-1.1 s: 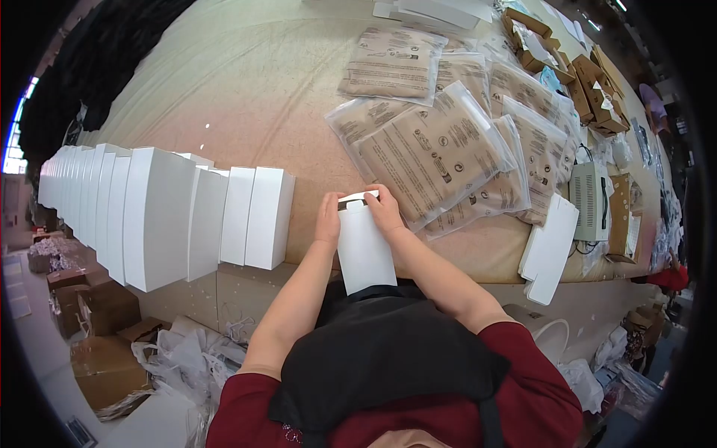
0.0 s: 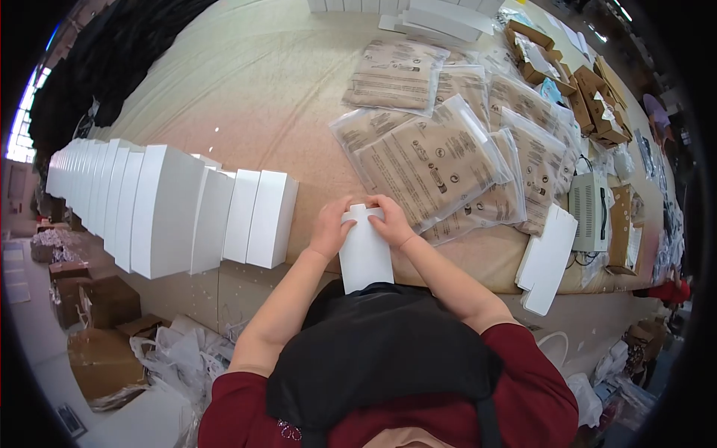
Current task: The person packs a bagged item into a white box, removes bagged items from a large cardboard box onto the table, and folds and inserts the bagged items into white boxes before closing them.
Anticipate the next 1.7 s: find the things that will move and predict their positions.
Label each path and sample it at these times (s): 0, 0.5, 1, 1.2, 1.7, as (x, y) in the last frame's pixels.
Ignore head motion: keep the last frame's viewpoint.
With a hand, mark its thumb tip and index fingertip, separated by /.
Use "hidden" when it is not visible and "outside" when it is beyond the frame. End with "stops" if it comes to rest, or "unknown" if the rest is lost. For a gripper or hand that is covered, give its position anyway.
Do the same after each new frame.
left hand: (356, 223)/(350, 211) (358, 223)/(357, 213) (354, 214)/(353, 212) (353, 214)/(352, 212) (346, 211)/(336, 200)

